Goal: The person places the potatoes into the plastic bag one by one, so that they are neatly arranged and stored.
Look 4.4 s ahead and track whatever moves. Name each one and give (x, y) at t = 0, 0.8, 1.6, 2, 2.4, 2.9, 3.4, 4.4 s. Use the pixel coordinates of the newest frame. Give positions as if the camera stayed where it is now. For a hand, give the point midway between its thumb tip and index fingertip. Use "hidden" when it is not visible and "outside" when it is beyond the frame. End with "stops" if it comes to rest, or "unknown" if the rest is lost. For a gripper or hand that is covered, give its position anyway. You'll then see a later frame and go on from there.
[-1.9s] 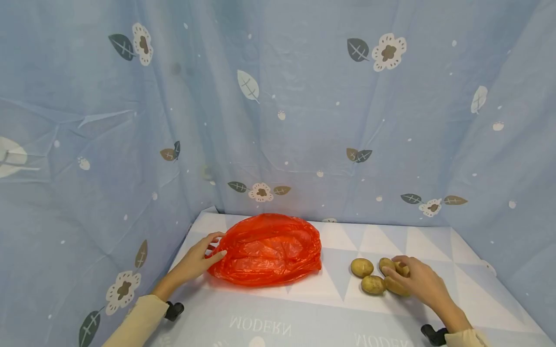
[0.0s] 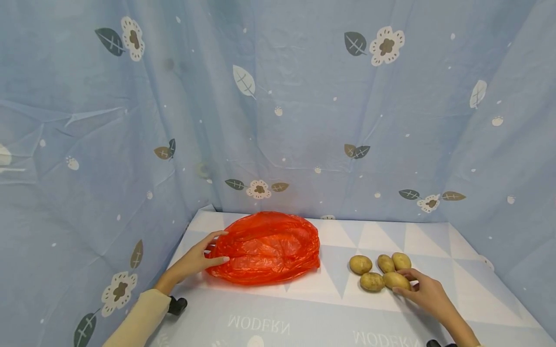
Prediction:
yellow potato: (397, 281) (396, 281) (398, 276) (395, 269) (384, 259) (370, 251) (353, 244) (321, 237)
right hand: (395, 282) (393, 283) (395, 276) (392, 270) (380, 261) (366, 251) (349, 244) (316, 239)

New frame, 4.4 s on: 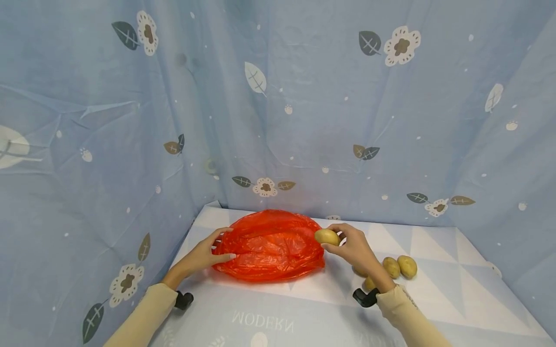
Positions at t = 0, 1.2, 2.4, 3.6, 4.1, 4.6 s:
yellow potato: (328, 237) (293, 236) (262, 242) (256, 242) stops
right hand: (322, 239) (287, 240) (255, 245) (252, 241) (262, 232) (273, 231)

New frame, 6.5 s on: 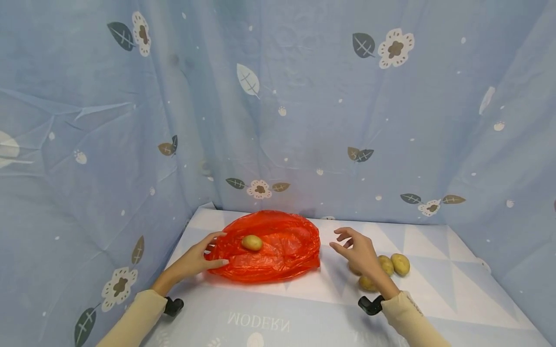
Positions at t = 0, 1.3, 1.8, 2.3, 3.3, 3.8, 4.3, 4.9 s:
mottled yellow-brown potato: (368, 283) (368, 283) (368, 283) (371, 281) (372, 280) (370, 279) (368, 273) (361, 264)
right hand: (330, 240) (361, 261) (367, 273) (369, 281) (369, 281) (367, 282) (365, 275) (357, 265)

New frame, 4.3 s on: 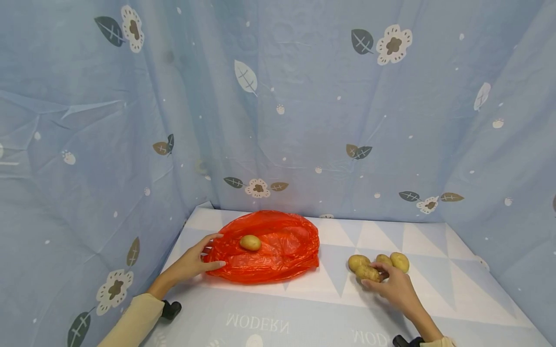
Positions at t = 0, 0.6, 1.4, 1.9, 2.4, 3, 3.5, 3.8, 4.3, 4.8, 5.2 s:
mottled yellow-brown potato: (367, 274) (360, 265) (346, 255) (334, 249) (319, 243) (301, 241) (286, 242) (277, 243) (263, 248) (254, 252) (249, 256)
right hand: (365, 275) (356, 266) (342, 256) (329, 250) (314, 246) (295, 243) (280, 244) (271, 245) (257, 249) (248, 255) (242, 258)

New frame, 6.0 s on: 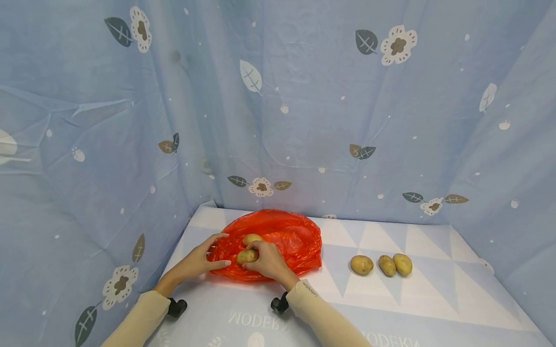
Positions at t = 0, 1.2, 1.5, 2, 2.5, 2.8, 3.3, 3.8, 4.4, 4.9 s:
right hand: (241, 258) (257, 247) (271, 244) (295, 242) (320, 240) (340, 244) (371, 252) (395, 259) (412, 267) (413, 268)

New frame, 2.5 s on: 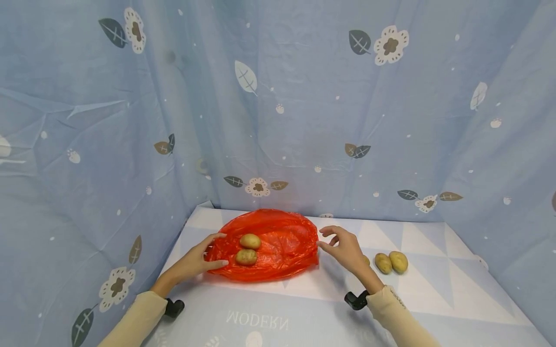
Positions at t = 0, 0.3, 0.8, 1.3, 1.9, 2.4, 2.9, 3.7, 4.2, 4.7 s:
right hand: (317, 239) (336, 243) (367, 250) (390, 257) (408, 264) (409, 265) (402, 260) (397, 257) stops

